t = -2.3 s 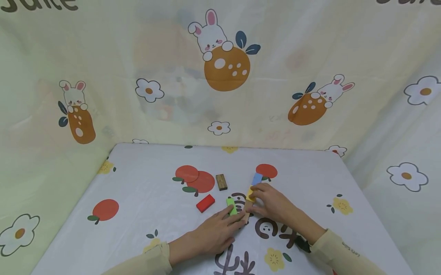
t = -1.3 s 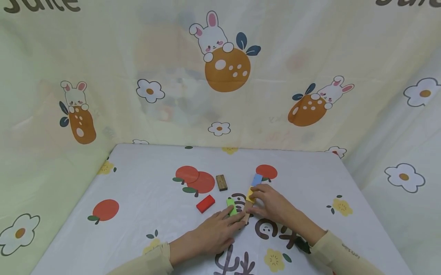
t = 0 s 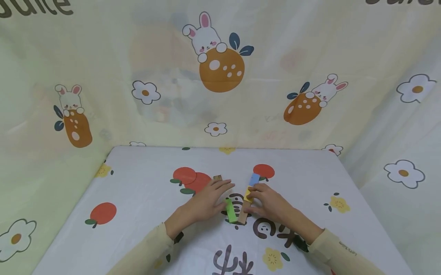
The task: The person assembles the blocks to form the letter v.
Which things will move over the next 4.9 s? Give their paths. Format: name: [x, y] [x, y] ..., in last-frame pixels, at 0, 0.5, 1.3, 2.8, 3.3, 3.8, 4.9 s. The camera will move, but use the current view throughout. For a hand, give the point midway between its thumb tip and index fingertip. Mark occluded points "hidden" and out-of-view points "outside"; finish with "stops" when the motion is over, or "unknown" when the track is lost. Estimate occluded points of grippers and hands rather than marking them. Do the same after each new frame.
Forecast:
left hand: [238, 192] [230, 180] [224, 171] [225, 181] stops

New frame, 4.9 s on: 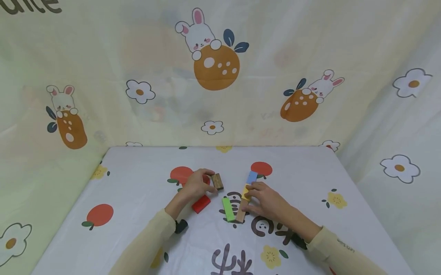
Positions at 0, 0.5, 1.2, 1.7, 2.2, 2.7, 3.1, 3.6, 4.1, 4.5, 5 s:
dark brown wooden block: [218, 182] [221, 185] [223, 188] stops
left hand: [224, 180] [227, 182] [229, 186] [230, 187] [230, 188] [230, 188] [230, 189] [230, 189] [230, 188] [230, 188] [229, 185]

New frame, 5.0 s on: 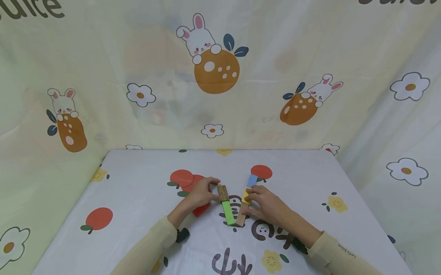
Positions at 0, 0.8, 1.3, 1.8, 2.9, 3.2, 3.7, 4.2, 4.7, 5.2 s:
red block: [201, 210] [201, 210] [201, 210] [201, 208] [202, 208] [202, 208] [201, 199] [202, 189] [203, 185] [202, 181]
left hand: [229, 188] [219, 188] [211, 200] [209, 203] [209, 204] [210, 203] [209, 196] [210, 187] [210, 182] [210, 179]

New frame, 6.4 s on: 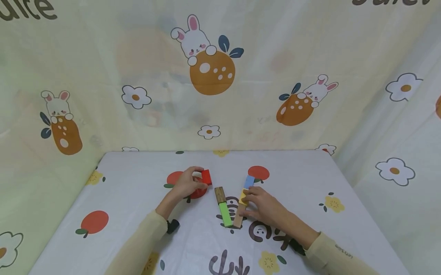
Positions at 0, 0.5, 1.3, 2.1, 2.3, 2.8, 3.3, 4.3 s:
red block: [206, 178] [211, 177] [216, 179] stops
left hand: [214, 175] [218, 175] [222, 176] [224, 178] [224, 178] [224, 179] [224, 179] [223, 175]

